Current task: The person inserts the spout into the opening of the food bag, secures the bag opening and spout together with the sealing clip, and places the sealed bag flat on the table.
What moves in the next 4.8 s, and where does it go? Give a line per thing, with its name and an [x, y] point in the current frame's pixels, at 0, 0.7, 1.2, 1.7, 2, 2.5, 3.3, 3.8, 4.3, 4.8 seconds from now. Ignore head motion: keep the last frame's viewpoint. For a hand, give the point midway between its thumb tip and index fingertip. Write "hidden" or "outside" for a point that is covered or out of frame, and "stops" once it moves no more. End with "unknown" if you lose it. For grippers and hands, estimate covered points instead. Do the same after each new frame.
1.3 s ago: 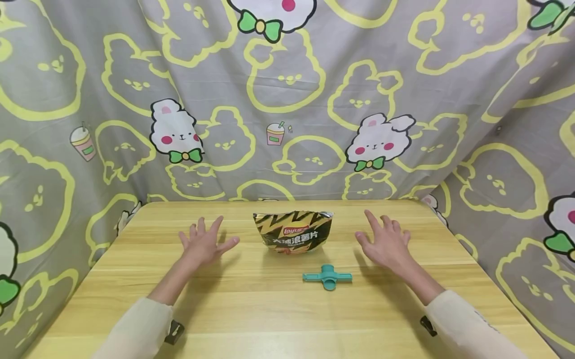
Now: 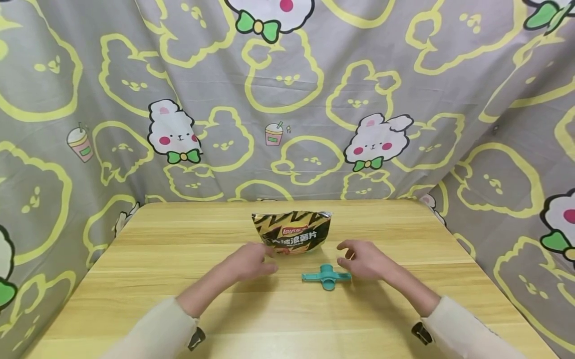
teal capped spout: [327, 277] [327, 277] [327, 277] [326, 276] [326, 274] [325, 273] [321, 263] stops
teal sealing clip: [326, 277] [326, 277] [327, 277] [325, 276] [324, 274] [323, 273] [320, 266] [320, 264] [322, 267] [323, 268]
left hand: [276, 265] [308, 270] [315, 272] [312, 271] [312, 271] [308, 273] [306, 266] stops
right hand: [339, 258] [339, 270] [341, 277] [341, 280] [342, 278] [340, 279] [322, 262] [321, 257] [322, 262] [324, 263]

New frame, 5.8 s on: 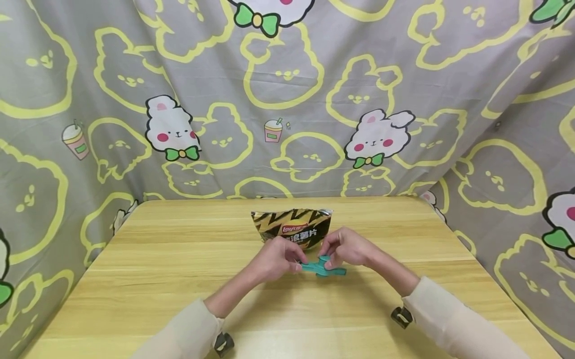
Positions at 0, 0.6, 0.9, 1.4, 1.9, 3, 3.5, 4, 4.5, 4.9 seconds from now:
teal capped spout: [323, 263] [322, 261] [321, 259] [325, 258] [327, 255] [326, 251] [330, 242] [340, 224] [336, 205] [328, 206]
teal sealing clip: [323, 269] [322, 270] [319, 270] [312, 269] [313, 275] stops
left hand: [304, 269] [305, 272] [301, 273] [293, 274] [293, 270] [304, 203] [298, 212] stops
right hand: [325, 265] [321, 261] [322, 258] [324, 256] [326, 253] [325, 250] [330, 239] [338, 222] [336, 203] [329, 204]

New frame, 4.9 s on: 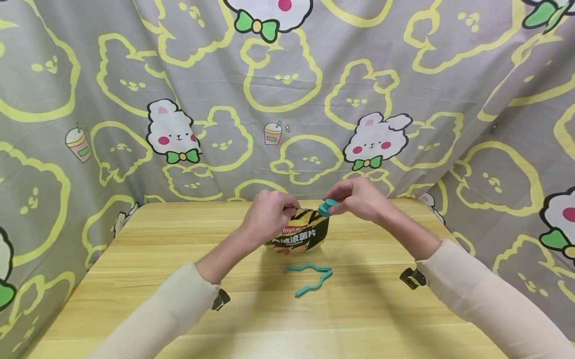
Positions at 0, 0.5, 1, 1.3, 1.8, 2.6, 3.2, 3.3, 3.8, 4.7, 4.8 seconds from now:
right hand: [327, 205] [326, 205] [327, 206] [328, 207] [327, 209] [325, 210] [324, 208] [324, 207] [342, 216] [324, 274] [323, 277]

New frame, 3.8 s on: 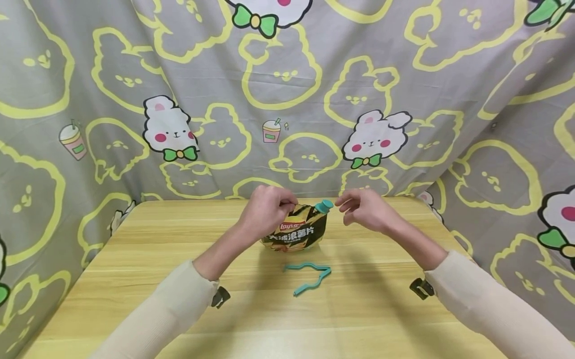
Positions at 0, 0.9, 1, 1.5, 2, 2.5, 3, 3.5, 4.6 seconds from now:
teal sealing clip: [312, 274] [312, 274] [311, 275] [311, 275] [310, 274] [322, 253] [338, 230] [346, 218] [316, 211]
right hand: [341, 215] [323, 273] [322, 276] [322, 281] [324, 278] [338, 259] [355, 238] [364, 228] [334, 221]

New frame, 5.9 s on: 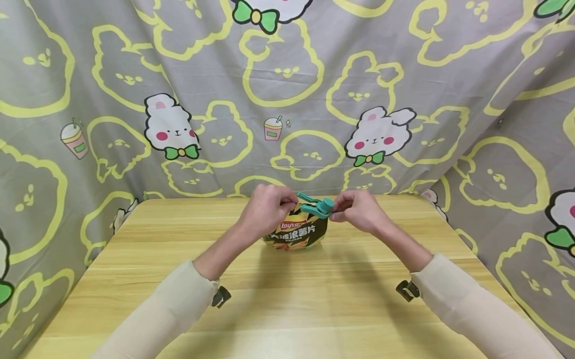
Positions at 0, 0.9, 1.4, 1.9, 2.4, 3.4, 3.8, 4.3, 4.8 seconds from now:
left hand: [295, 205] [295, 205] [305, 204] [307, 204] stops
right hand: [333, 217] [330, 213] [331, 214] [330, 213] [329, 214] [325, 214] [314, 214] stops

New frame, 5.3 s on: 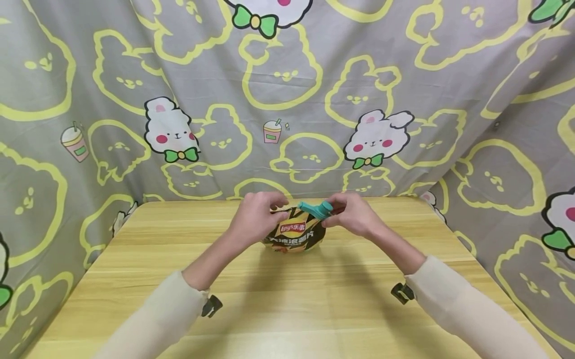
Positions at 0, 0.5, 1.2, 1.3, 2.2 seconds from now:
left hand: [289, 212] [256, 229] [263, 243] [264, 242] [268, 235]
right hand: [323, 218] [336, 229] [319, 238] [319, 238] [324, 237]

